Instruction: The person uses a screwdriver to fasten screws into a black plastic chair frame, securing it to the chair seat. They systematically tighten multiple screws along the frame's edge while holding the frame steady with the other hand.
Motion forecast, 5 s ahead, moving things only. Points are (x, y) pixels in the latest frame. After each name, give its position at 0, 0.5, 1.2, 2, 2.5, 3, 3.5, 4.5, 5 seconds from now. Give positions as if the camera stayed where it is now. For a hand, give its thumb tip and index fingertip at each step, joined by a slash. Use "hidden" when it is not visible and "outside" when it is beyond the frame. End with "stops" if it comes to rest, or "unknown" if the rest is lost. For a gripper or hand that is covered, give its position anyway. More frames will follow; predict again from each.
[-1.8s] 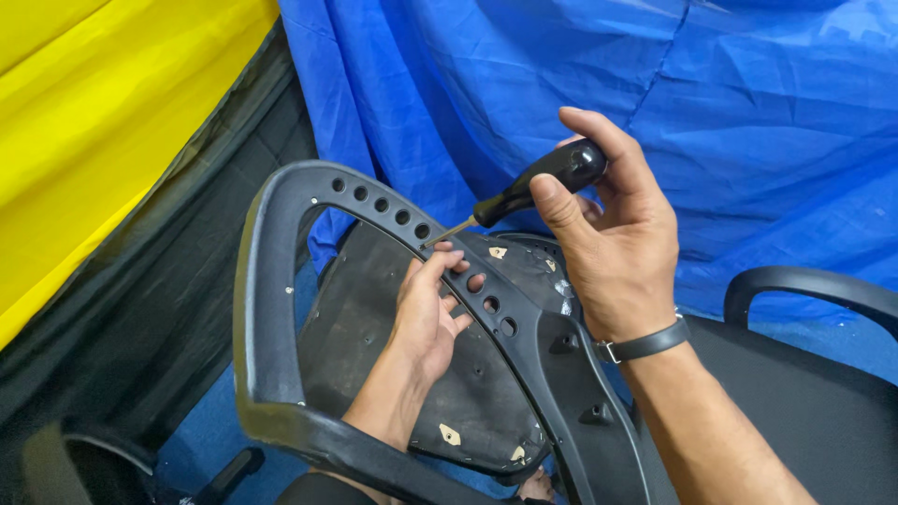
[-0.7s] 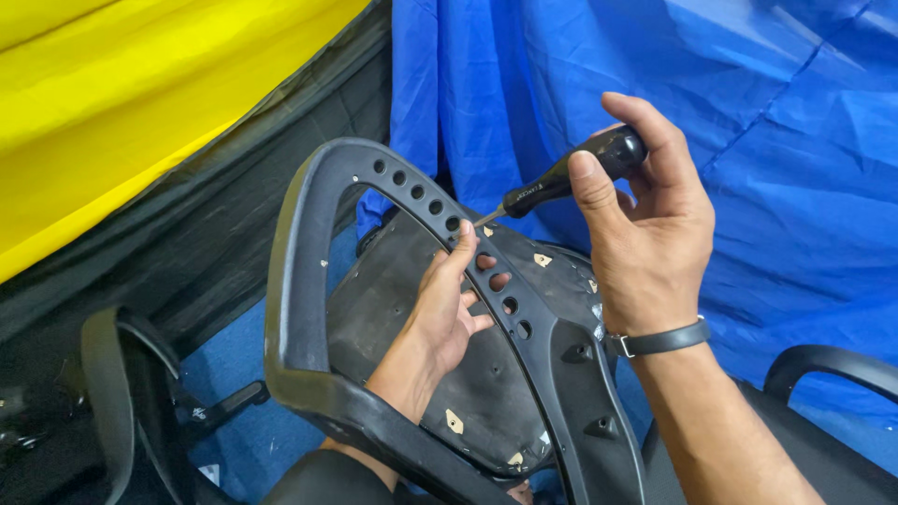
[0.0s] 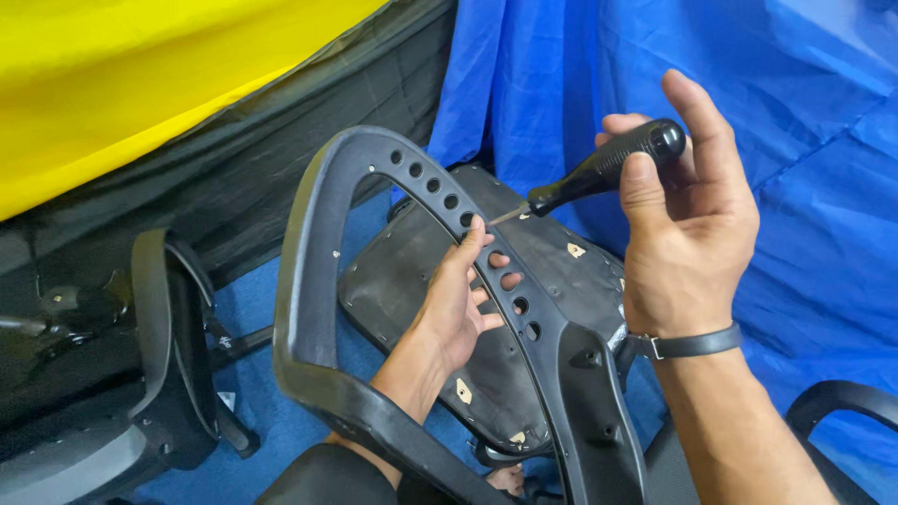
black-handled screwdriver: (588, 180) (612, 193) (639, 221) (610, 219) (607, 216) (602, 215) (599, 213) stops
black plastic chair frame: (485, 255) (497, 261) (513, 268) (499, 264) (498, 266) (495, 266) stops
left hand: (476, 222)/(494, 239) (492, 232)/(503, 244) (518, 236)/(524, 251) (513, 240)/(516, 252) (515, 240)/(514, 251) (515, 240)/(510, 253) stops
right hand: (623, 160)/(672, 90) (648, 182)/(693, 116) (692, 216)/(735, 158) (647, 218)/(734, 151) (645, 218)/(712, 153) (637, 218)/(711, 156) (638, 211)/(709, 146) (641, 210)/(701, 152) (634, 208)/(697, 146)

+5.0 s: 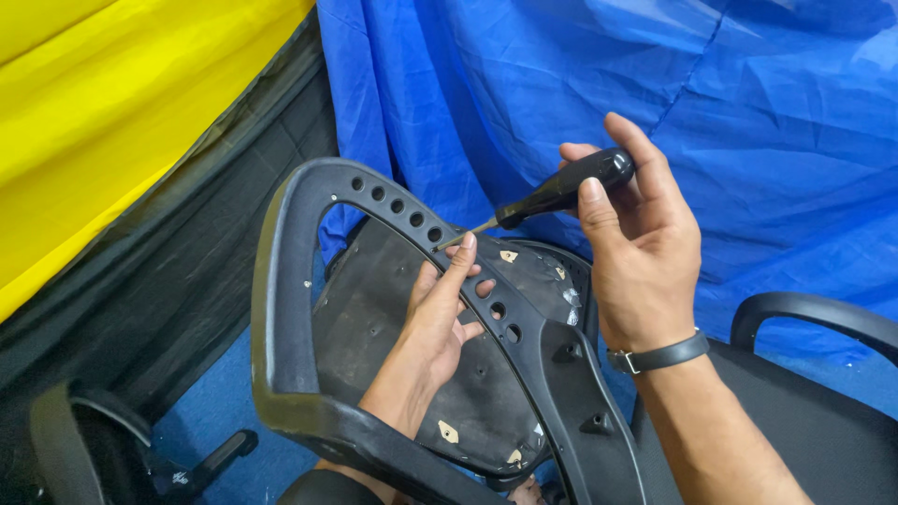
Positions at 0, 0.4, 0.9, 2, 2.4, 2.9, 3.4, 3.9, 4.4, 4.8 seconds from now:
left hand: (470, 241)/(468, 254) (467, 241)/(467, 252) (459, 236)/(468, 248) (460, 239)/(465, 252) (461, 242)/(464, 254) (455, 242)/(467, 256) (461, 243)/(466, 252) (449, 238)/(465, 255) (458, 243)/(464, 253) (451, 238)/(462, 254)

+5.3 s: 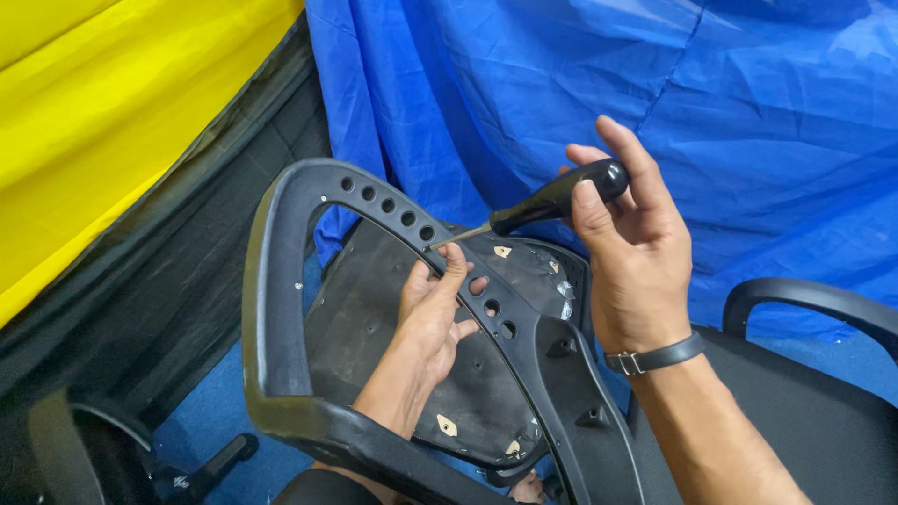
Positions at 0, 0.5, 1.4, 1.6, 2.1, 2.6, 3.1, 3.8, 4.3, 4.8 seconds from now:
right hand: (577, 194)/(607, 128) (562, 186)/(601, 115) (584, 195)/(604, 124) (585, 176)/(592, 138) (580, 178)/(599, 127) (565, 192)/(602, 133) (562, 182)/(595, 131) (579, 189)/(617, 118) (573, 191)/(608, 122) (583, 189)/(621, 120)

